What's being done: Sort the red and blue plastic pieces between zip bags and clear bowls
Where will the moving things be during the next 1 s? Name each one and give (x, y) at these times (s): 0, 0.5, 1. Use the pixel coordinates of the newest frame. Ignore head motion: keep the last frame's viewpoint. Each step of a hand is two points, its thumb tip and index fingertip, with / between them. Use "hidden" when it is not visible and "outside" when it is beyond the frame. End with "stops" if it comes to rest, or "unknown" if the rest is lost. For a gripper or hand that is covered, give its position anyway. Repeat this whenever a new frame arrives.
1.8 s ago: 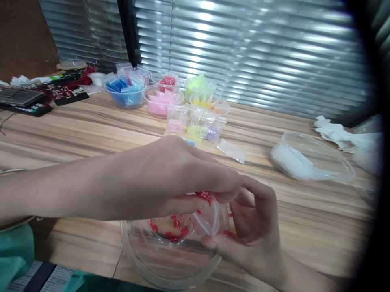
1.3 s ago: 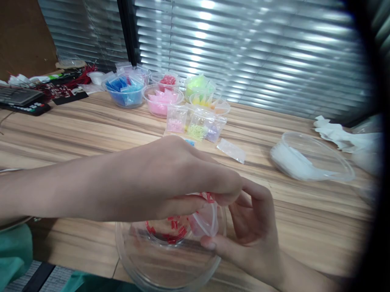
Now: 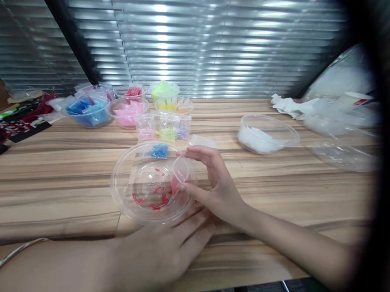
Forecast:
small zip bag of red pieces: (179, 175) (179, 175) (175, 186)
left hand: (192, 245)/(218, 230) (184, 244)/(204, 234) (171, 255)/(187, 248)
right hand: (179, 189)/(189, 152) (179, 187)/(188, 151) (180, 199)/(185, 160)

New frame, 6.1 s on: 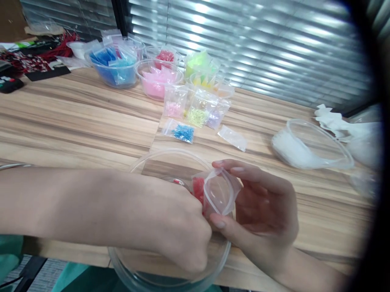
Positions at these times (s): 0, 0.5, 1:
small zip bag of red pieces: (214, 191) (212, 211) (210, 207)
right hand: (210, 215)/(240, 172) (205, 222)/(245, 170) (205, 224)/(244, 170)

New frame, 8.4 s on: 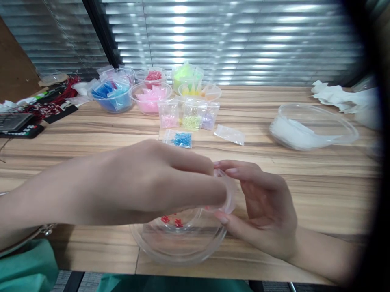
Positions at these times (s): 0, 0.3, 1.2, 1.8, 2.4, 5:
small zip bag of red pieces: (227, 197) (216, 208) (213, 209) (212, 209) (212, 208) (225, 190)
bunch of red plastic pieces: hidden (218, 194) (213, 185) (213, 181) hidden hidden
left hand: (193, 185)/(199, 207) (208, 182)/(215, 203) (208, 186)/(223, 190) (203, 182)/(221, 190) (213, 184)/(224, 188) unknown
right hand: (217, 214)/(236, 175) (216, 227)/(238, 176) (215, 231)/(236, 179) (216, 231)/(235, 179) (217, 233)/(235, 180) (223, 212)/(251, 174)

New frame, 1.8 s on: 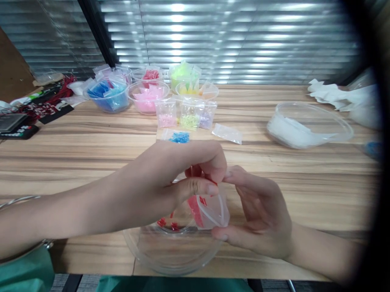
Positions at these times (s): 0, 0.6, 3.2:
small zip bag of red pieces: (209, 208) (209, 208) (222, 189)
left hand: (200, 182)/(218, 190) (210, 183)/(221, 188) unknown
right hand: (214, 231)/(231, 179) (214, 232)/(232, 180) (221, 212)/(247, 174)

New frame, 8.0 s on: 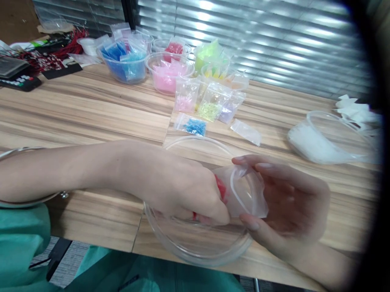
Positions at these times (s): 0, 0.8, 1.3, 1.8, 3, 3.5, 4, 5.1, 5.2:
small zip bag of red pieces: (239, 192) (241, 193) (241, 193) (246, 191) (245, 191) (242, 187) (246, 190) (253, 197) (249, 197)
left hand: (204, 213)/(190, 224) (204, 207)/(186, 208) unknown
right hand: (234, 217)/(270, 170) (234, 218)/(273, 171) (235, 217)/(269, 172) (229, 218)/(268, 172) (243, 211)/(285, 170) (236, 209)/(276, 167) (239, 208)/(276, 166) (238, 210)/(288, 167) (237, 211)/(285, 167)

